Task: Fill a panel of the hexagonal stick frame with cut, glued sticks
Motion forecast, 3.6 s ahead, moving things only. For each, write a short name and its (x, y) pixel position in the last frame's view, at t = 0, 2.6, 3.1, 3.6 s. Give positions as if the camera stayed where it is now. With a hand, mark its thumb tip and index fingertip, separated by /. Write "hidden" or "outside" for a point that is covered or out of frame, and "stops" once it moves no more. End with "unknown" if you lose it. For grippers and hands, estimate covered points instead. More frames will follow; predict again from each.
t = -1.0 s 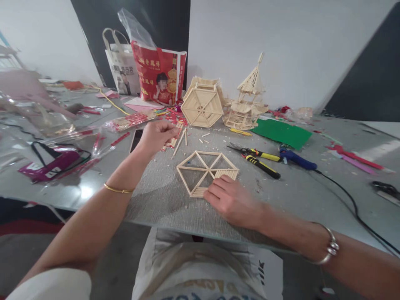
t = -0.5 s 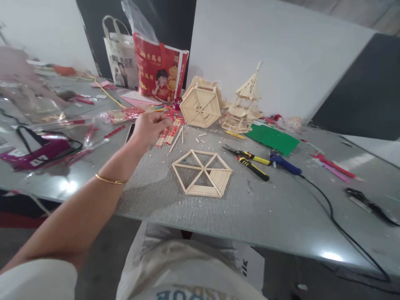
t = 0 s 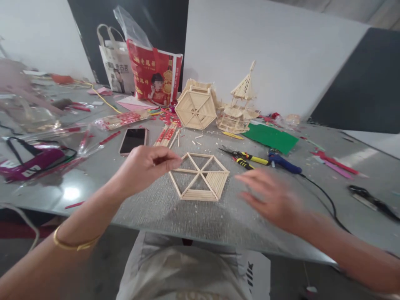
short wooden stick: (179, 139) (179, 139) (196, 137) (212, 151)
left hand: (180, 164)/(181, 166) (178, 142)/(174, 138) (195, 135)/(192, 132) (206, 153)/(201, 155)

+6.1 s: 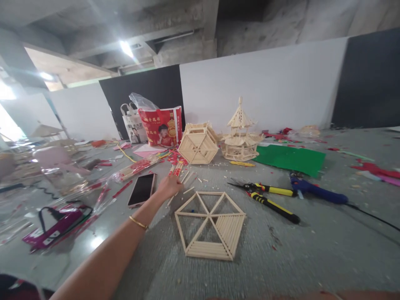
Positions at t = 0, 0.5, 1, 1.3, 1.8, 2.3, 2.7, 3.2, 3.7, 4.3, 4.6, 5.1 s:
long wooden stick: (178, 177) (169, 163) (206, 195) (217, 202) (228, 213) (232, 229) (231, 236) (233, 242) stops
left hand: (181, 185)/(178, 188) (172, 170)/(171, 171) (204, 205)/(203, 205) (212, 215)/(211, 215) (218, 225)/(216, 225) (218, 234)/(221, 237) (218, 237)/(221, 240) (216, 239)/(220, 244) (217, 241)/(221, 245) (216, 238)/(220, 244) (217, 238)/(220, 243) (221, 237)/(219, 243)

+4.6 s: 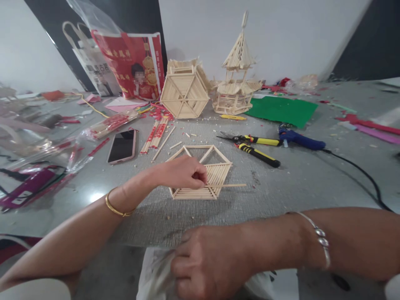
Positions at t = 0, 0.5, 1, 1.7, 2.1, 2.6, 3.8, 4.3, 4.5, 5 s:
yellow and black cutting pliers: (248, 144) (248, 144) (248, 144) (244, 148) (235, 140) (206, 156) (205, 148) (206, 145) (202, 143) (198, 144)
long wooden stick: (216, 186) (216, 185) (221, 176) (165, 138) (159, 143) (156, 135) (162, 129) (161, 130) (159, 132) (155, 134)
left hand: (200, 185)/(203, 188) (204, 183)/(202, 188) (206, 178)/(204, 182) (165, 142)/(164, 147) (160, 146)/(160, 150) (157, 144)/(158, 149) (161, 146)/(162, 150) stops
right hand: (185, 284)/(194, 284) (185, 283)/(193, 285) (186, 290)/(190, 286) (243, 154)/(247, 152) (239, 149)/(234, 145) (211, 167)/(202, 156) (203, 155)/(204, 154) (205, 154)/(205, 155) (206, 152)/(206, 152) (203, 154)/(203, 153)

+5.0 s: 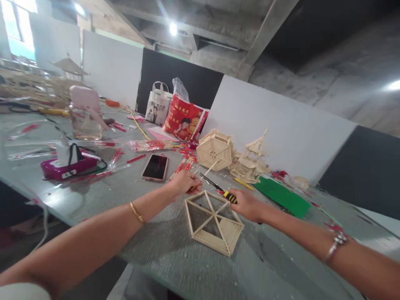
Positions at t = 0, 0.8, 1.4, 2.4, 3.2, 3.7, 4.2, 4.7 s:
yellow and black cutting pliers: (229, 197) (241, 210) hidden (252, 207) stops
long wooden stick: (204, 174) (207, 181) (201, 183) (220, 233) stops
left hand: (205, 184)/(202, 188) (211, 183)/(206, 188) (208, 186)/(203, 189) (223, 237)/(230, 242) (219, 237)/(221, 239) stops
right hand: (231, 207)/(230, 206) (241, 221)/(231, 219) unknown

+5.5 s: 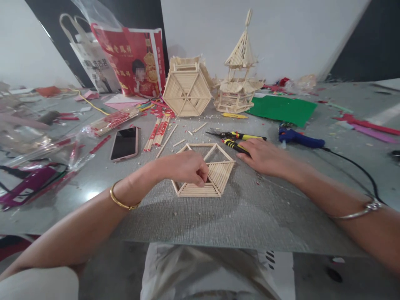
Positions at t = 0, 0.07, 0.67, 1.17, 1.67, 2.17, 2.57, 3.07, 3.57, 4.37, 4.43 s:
long wooden stick: (201, 183) (201, 183) (201, 184) (200, 184) (201, 184) (200, 182) (201, 171) (200, 184) stops
left hand: (202, 185)/(202, 187) (202, 184)/(202, 187) (201, 185)/(202, 188) (201, 184)/(202, 187) (201, 184)/(202, 188) (203, 180)/(204, 183) (205, 171)/(205, 172) (202, 185)/(202, 186) (201, 187)/(200, 187) stops
right hand: (238, 154)/(237, 149) (238, 154)/(237, 149) (237, 155)/(237, 150) (237, 155)/(237, 150) (237, 155)/(238, 150) (239, 149)/(241, 142) (230, 158)/(218, 145) (227, 160)/(218, 153) (228, 162)/(222, 152) stops

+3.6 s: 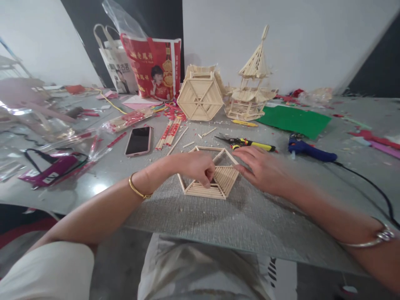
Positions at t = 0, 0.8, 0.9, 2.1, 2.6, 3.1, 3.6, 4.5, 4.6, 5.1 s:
long wooden stick: (206, 184) (206, 185) (206, 185) (206, 184) (204, 185) (209, 182) (211, 181) (211, 181) (211, 182) (211, 169)
left hand: (207, 186)/(207, 186) (207, 187)/(207, 187) (206, 187)/(207, 187) (206, 186)/(206, 186) (204, 188)/(205, 187) (210, 185)/(207, 185) (213, 184)/(211, 184) (213, 185)/(212, 185) (214, 185)/(212, 185) (214, 176)/(212, 176)
right hand: (235, 165)/(230, 156) (236, 166)/(230, 158) (236, 167)/(230, 159) (245, 156)/(243, 148) (218, 201)/(216, 188) (224, 193)/(221, 183) (227, 192)/(225, 181) (227, 193)/(225, 180) (230, 187)/(228, 173) (242, 156)/(247, 148)

